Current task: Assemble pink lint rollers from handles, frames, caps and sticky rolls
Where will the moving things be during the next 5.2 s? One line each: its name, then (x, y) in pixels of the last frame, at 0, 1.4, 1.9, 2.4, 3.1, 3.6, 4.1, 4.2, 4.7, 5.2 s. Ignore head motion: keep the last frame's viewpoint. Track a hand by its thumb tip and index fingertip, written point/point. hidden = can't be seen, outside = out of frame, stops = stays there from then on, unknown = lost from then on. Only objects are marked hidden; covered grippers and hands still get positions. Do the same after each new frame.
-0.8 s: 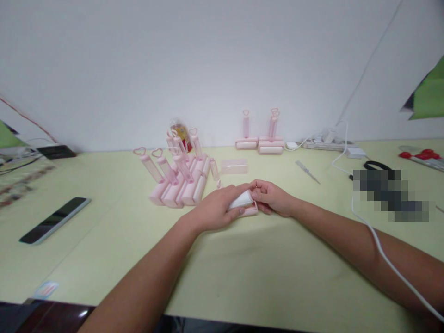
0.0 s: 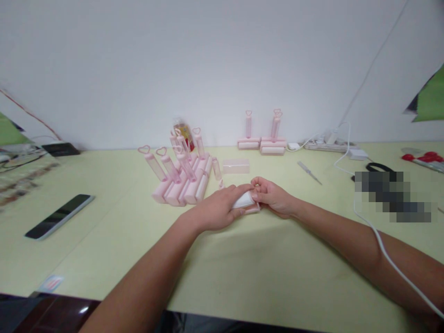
pink lint roller frame: (251, 209) (255, 195) (254, 196) (254, 197) (253, 198) (251, 202) (254, 198) (256, 196) (259, 193) (257, 192)
white sticky roll: (244, 200) (242, 196) (241, 198) (241, 199) (242, 198) (246, 191) (249, 188) (250, 186) stops
left hand: (251, 212)/(256, 192) (254, 203)/(254, 190) (253, 209)/(256, 195) (251, 211)/(257, 192) (253, 210)/(256, 188) (240, 187)/(245, 184) (217, 172)/(217, 168) (219, 174)/(219, 171) (223, 183)/(222, 171) (223, 181)/(219, 169)
right hand: (252, 198)/(252, 188) (249, 204)/(242, 195) (249, 209)/(243, 199) (249, 208)/(244, 200) (249, 208)/(245, 201) (261, 180)/(257, 189) (265, 176)/(256, 179) (266, 174)/(258, 180) (266, 172)/(265, 180) (265, 172)/(265, 182)

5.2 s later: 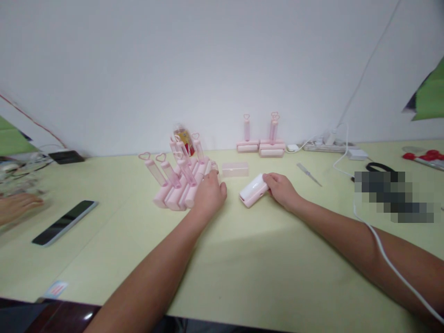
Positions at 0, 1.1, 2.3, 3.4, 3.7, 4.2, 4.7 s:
pink lint roller frame: (257, 195) (255, 199) (250, 206) (256, 199) (257, 198) (242, 177) (243, 180)
white sticky roll: (252, 187) (249, 191) (256, 183) (256, 183) (252, 190) (234, 173) (236, 173)
pink heart-tipped handle: (214, 167) hidden (269, 187) (272, 184) (275, 180) (261, 206) (262, 206)
left hand: (223, 184)/(219, 173) (225, 170)/(224, 173) (252, 196)/(252, 193) (259, 202)/(259, 192) (256, 208)/(248, 190) (237, 188)/(232, 174) (236, 184)/(233, 176)
right hand: (264, 175)/(264, 185) (266, 179)/(265, 175) (264, 185)/(257, 188) (265, 178)/(257, 189) (269, 172)/(269, 176) (252, 200)/(245, 194) (252, 196)/(244, 191)

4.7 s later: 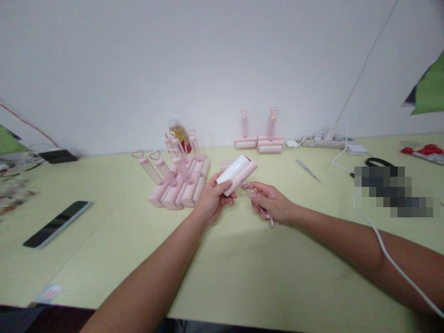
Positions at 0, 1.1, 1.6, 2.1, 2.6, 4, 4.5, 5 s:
pink lint roller frame: (241, 178) (247, 181) (259, 167) (262, 166) (240, 191) (244, 188) (236, 173) (220, 162)
white sticky roll: (233, 171) (238, 173) (257, 157) (259, 156) (232, 183) (238, 182) hidden hidden
pink heart-tipped handle: (260, 204) (261, 206) (267, 191) (269, 190) (259, 206) (265, 201) (235, 158) (211, 145)
translucent pink roller cover: (225, 164) (225, 164) (233, 166) (234, 163) (225, 171) (238, 180) hidden hidden
left hand: (234, 182)/(231, 174) (241, 188)/(236, 176) (235, 167)/(230, 160) (233, 169)/(232, 160) (217, 176)/(219, 175) (238, 197)/(238, 179) (235, 177)/(231, 172) (221, 161)/(210, 155)
right hand: (250, 194)/(242, 189) (248, 198)/(243, 194) (260, 175)/(259, 180) (260, 179)/(261, 178) (247, 204)/(246, 202) (250, 190)/(248, 195) (256, 182)/(247, 185) (255, 182)/(247, 185)

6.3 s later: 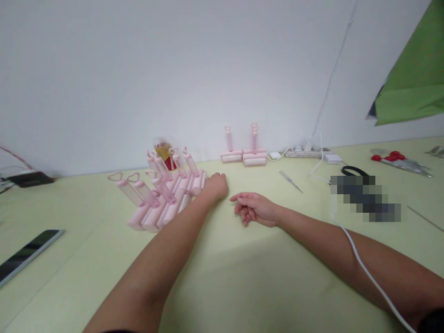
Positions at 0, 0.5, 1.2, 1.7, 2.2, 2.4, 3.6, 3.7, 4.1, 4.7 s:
pink lint roller frame with heart handle: (231, 151) (232, 149) (233, 150) (214, 180) (217, 194) (218, 196) (232, 263) (235, 258) (238, 254) (243, 253)
translucent pink roller cover: hidden hidden (242, 158) (244, 187) (248, 184) (234, 188) stops
white sticky roll: hidden hidden hidden (225, 186) (231, 200) (233, 196) (251, 235) (251, 230) (248, 226) (257, 208)
left hand: (226, 183)/(226, 180) (231, 142)/(231, 137) (233, 154)/(235, 149) (215, 194)/(213, 178) (221, 204)/(214, 187) (225, 205)/(214, 185) (250, 217)/(245, 221) (248, 211)/(242, 219) (248, 207)/(240, 217) unknown
right hand: (237, 202)/(232, 201) (236, 199)/(231, 199) (240, 189)/(236, 189) (243, 189)/(238, 184) (253, 189)/(250, 178) (250, 185)/(247, 176) (243, 244)/(237, 217) (244, 239)/(240, 213) (246, 233)/(241, 211) (255, 214)/(256, 197)

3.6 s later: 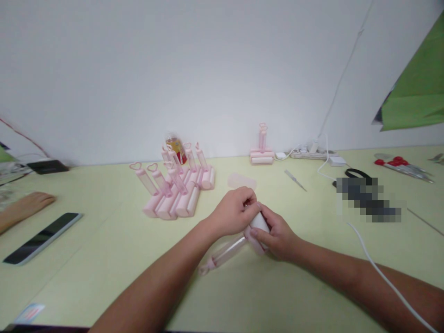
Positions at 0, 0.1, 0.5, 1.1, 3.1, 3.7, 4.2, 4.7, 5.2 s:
pink lint roller frame with heart handle: (248, 238) (250, 235) (252, 233) (255, 233) (258, 242) stops
white sticky roll: (259, 223) (259, 219) (256, 216) (264, 200) hidden (277, 182) (273, 184) (272, 185) (275, 189)
round pink end cap: hidden hidden hidden hidden (237, 209) (246, 209) (232, 205) stops
round pink end cap: hidden hidden hidden hidden (279, 215) (282, 215) (262, 205) (258, 203) (251, 200)
right hand: (252, 230)/(247, 207) (253, 226)/(249, 204) (254, 222)/(250, 203) (262, 205)/(263, 191) unknown

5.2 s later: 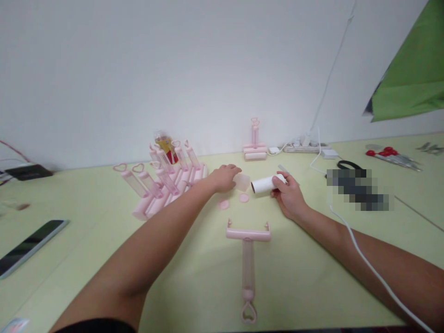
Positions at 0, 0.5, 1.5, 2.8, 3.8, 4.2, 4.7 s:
pink lint roller frame with heart handle: (248, 239) (248, 239) (248, 239) (251, 240) (216, 219) (222, 224) (217, 220)
white sticky roll: (267, 185) (268, 188) (255, 172) stops
left hand: (234, 184)/(241, 173) (234, 184)/(235, 173) (258, 171)/(257, 160) (263, 241)/(249, 236) (223, 217)/(237, 210) (228, 224)/(236, 223) (220, 221)/(227, 220)
right hand: (274, 178)/(278, 174) (262, 190)/(272, 170) (267, 189)/(270, 173) (267, 189)/(265, 182) (254, 222)/(246, 216) (255, 224)/(247, 215) (257, 219)/(249, 212)

